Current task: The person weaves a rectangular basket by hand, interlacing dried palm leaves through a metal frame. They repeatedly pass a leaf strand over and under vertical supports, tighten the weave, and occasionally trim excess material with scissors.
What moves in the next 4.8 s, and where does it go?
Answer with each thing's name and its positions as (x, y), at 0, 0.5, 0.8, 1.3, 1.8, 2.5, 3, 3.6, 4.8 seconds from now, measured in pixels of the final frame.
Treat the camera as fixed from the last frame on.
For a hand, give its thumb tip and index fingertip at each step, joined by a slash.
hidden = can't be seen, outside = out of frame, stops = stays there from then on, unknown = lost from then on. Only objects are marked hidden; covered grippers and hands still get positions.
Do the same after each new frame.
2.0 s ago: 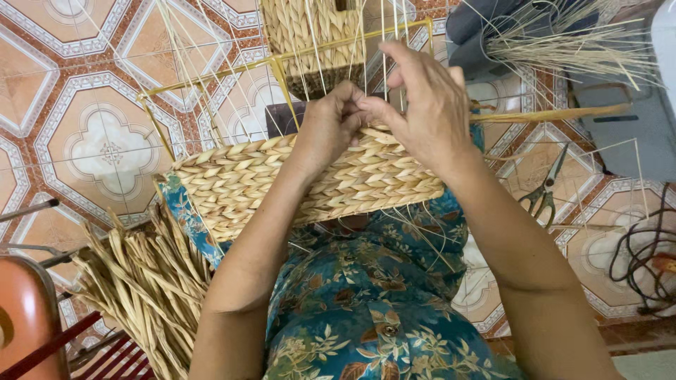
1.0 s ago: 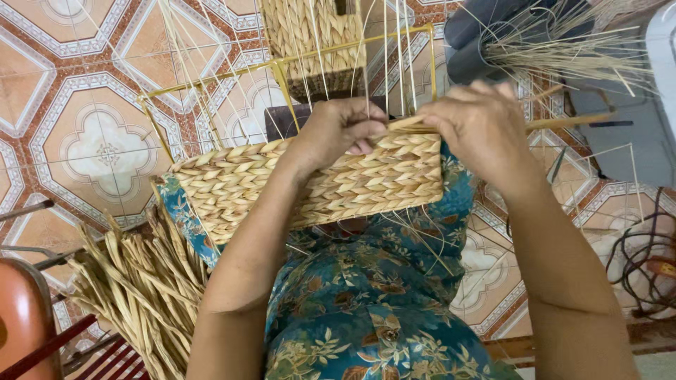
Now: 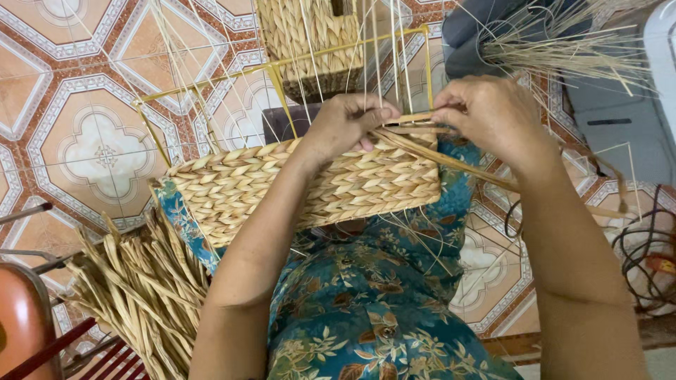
long dried leaf strand: (496, 179) (517, 190) (558, 90) (483, 49) (563, 98) (528, 110) (539, 117) (579, 172) (471, 44)
short dried leaf strand: (423, 116) (443, 112) (425, 131) (429, 150) (434, 147) (425, 137) (438, 92) (447, 100) (454, 132)
left hand: (384, 117)/(390, 113) (378, 113)/(382, 95) (405, 124)/(402, 121) (388, 122)/(392, 121) (393, 124)/(403, 122) (402, 118)/(404, 111) (411, 115)/(402, 109) (413, 118)/(418, 109) (435, 129)/(420, 126)
right hand: (434, 116)/(440, 105) (423, 172)/(437, 155) (440, 123)/(442, 111) (437, 78)/(430, 82) (453, 125)/(459, 107) (437, 147)/(445, 144) (427, 108)/(419, 98) (443, 119)/(456, 95) (447, 88)/(449, 72)

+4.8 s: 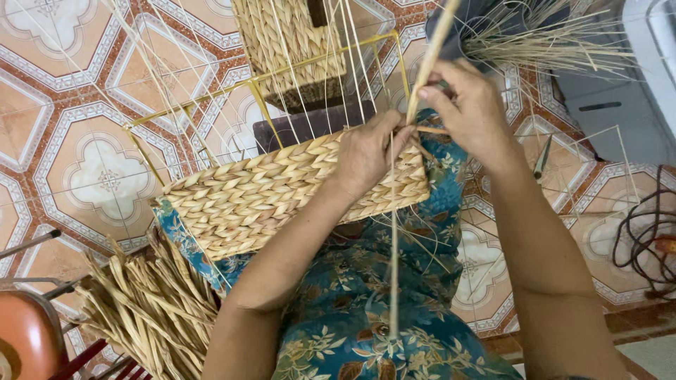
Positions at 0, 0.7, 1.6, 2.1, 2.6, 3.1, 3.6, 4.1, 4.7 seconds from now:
long dried leaf strand: (435, 44) (415, 64) (444, 60) (494, 41) (554, 53) (499, 38) (362, 23) (340, 24) (366, 21)
short dried leaf strand: (431, 131) (427, 130) (439, 127) (449, 125) (447, 126) (448, 126) (418, 116) (402, 104) hidden
left hand: (412, 129)/(398, 128) (399, 108)/(400, 117) (372, 103)/(364, 87) (371, 102)/(368, 85) (380, 109)/(389, 80) (423, 112)/(413, 105) (413, 101)/(410, 97) (391, 102)/(386, 82) (391, 118)/(382, 120)
right hand: (417, 89)/(418, 73) (431, 82)/(426, 72) (464, 62)/(460, 72) (521, 36)/(514, 49) (550, 59)/(543, 63) (600, 8)/(570, 16) (429, 116)/(424, 109) (410, 110)/(409, 95) (406, 108)/(412, 86)

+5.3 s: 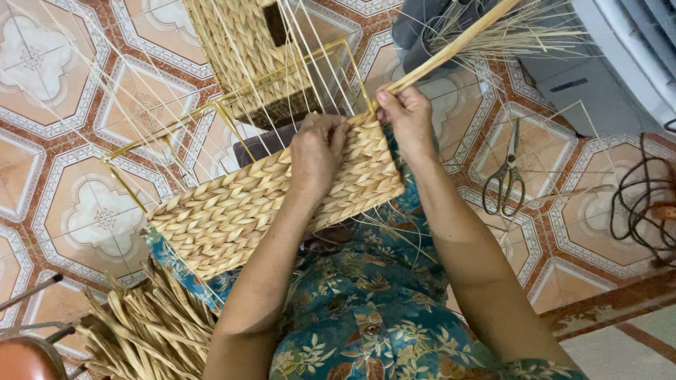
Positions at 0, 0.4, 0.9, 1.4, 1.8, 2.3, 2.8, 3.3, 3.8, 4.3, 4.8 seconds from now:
long dried leaf strand: (454, 47) (430, 51) (439, 53) stops
short dried leaf strand: hidden (352, 122) (323, 124) stops
thin pale string: hidden hidden (494, 90) (519, 83) (402, 181) (344, 251) (337, 294) (334, 257) (340, 189) (475, 126) (387, 117)
left hand: (344, 123)/(342, 120) (331, 136)/(329, 133) (299, 155)/(297, 146) (298, 167)/(298, 157) (408, 223)/(415, 189) (244, 247)/(261, 224) (311, 219)/(320, 197) (276, 203)/(295, 198) (256, 172)/(279, 169) (307, 135)/(309, 122) (353, 121)/(356, 111)
right hand: (381, 95)/(378, 93) (411, 86)/(403, 86) (501, 96)/(509, 96) (541, 91)/(544, 91) (411, 245)/(416, 233) (421, 155)/(403, 144) (334, 224)/(329, 216) (337, 231)/(337, 220) (397, 184)/(391, 185) (561, 119)/(557, 130) (410, 105)/(408, 105)

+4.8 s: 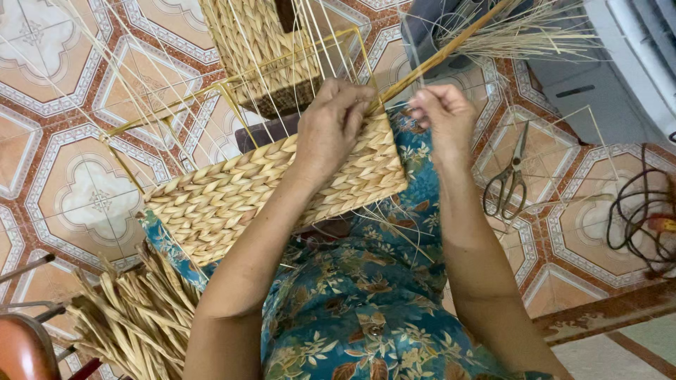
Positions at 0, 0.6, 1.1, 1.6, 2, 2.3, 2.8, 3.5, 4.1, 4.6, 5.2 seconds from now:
long dried leaf strand: (449, 47) (449, 44) (468, 51) (422, 32) (258, 47) (193, 120) (233, 215) (184, 200) (138, 47) (255, 52) (225, 203)
left hand: (366, 106)/(369, 96) (387, 111)/(387, 90) (385, 106)/(377, 90) (379, 105)/(379, 83) (370, 105)/(371, 95) (361, 107)/(365, 98) (365, 116)/(361, 100) (349, 124)/(352, 113) (339, 98)/(348, 99) (362, 95)/(366, 103) (360, 123)/(347, 104)
right hand: (422, 95)/(420, 95) (405, 102)/(395, 108) (397, 92)/(393, 91) (399, 107)/(389, 99) (387, 95)/(378, 85) (375, 104)/(363, 88) (367, 99)/(365, 94) (394, 73)/(389, 67) (365, 96)/(368, 93) (361, 93)/(361, 86) (365, 84)/(360, 79)

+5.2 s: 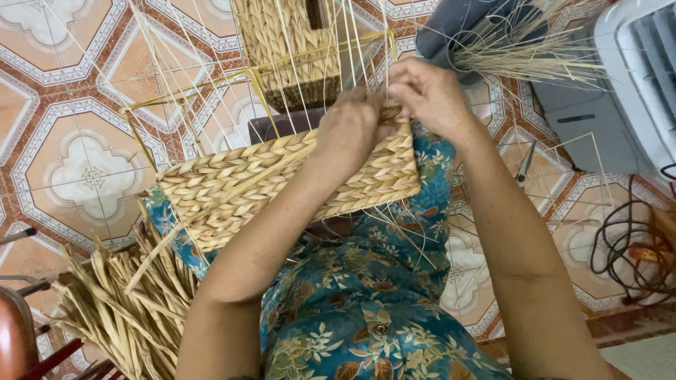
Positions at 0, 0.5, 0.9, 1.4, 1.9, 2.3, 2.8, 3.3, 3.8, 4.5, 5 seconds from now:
partly woven basket on metal frame: (283, 164) (284, 163) (286, 161) (290, 160) (286, 156) (294, 156) (294, 156) (294, 156) (294, 156) (294, 156) (291, 161)
long dried leaf strand: (238, 190) (228, 155) (229, 158) (245, 195) (283, 169) (239, 200) stops
short dried leaf strand: hidden hidden (380, 81) (366, 103) (368, 103) (368, 103) (368, 103) (368, 103) (368, 103) (368, 103) (382, 102)
second long dried leaf strand: hidden hidden hidden hidden hidden hidden (94, 275) (77, 284) (279, 204) (226, 188) (249, 167)
left hand: (384, 123)/(373, 104) (364, 99)/(355, 92) (374, 84)/(375, 84) (351, 104)/(349, 105) (281, 136)/(284, 124) (54, 260)/(46, 253) (140, 267)/(124, 284) (96, 276)/(103, 273) (218, 286)/(220, 269) (326, 171)/(330, 150) (372, 106)/(367, 101)
right hand: (393, 86)/(388, 80) (376, 103)/(376, 106) (386, 96)/(382, 97) (378, 107)/(375, 101) (410, 84)/(407, 63) (463, 112)/(466, 106) (461, 118)/(461, 113) (463, 115)/(464, 111) (307, 205)/(285, 186) (330, 178)/(318, 178) (390, 93)/(385, 90)

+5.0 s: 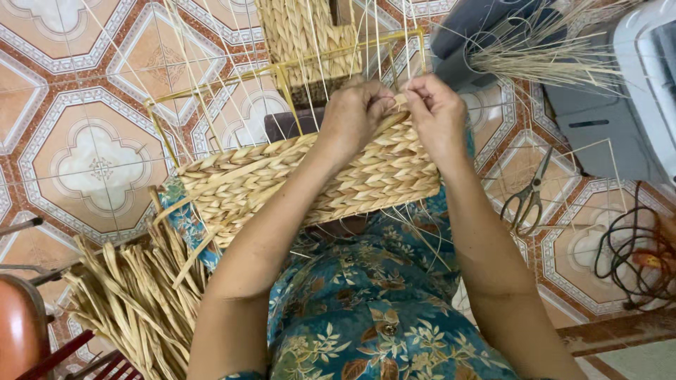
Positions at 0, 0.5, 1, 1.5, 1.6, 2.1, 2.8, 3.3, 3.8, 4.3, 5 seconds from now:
long dried leaf strand: (259, 195) (259, 195) (257, 197) (234, 87) (238, 67) (341, 23) (240, 107) (232, 110) (240, 117) (239, 142) (233, 153)
second long dried leaf strand: (264, 160) (264, 148) (262, 165) (242, 179) (248, 175) (266, 185) (273, 187) (254, 101) (297, 18) (267, 17) (168, 72)
left hand: (391, 103)/(385, 98) (391, 109)/(388, 98) (390, 145)/(388, 94) (347, 100)/(345, 86) (365, 94)/(350, 82) (379, 82)/(381, 93) (351, 135)/(361, 121) (365, 109)/(351, 103) (335, 50)/(346, 62) (342, 54)/(354, 77) (316, 87)/(298, 45)
right hand: (407, 91)/(403, 88) (415, 110)/(414, 107) (392, 78)/(400, 78) (377, 112)/(376, 103) (379, 107)/(381, 102) (391, 96)/(388, 97) (386, 86)/(386, 84) (369, 100)/(368, 99) (383, 96)/(383, 98) (381, 95)/(377, 92) (369, 107)/(362, 108)

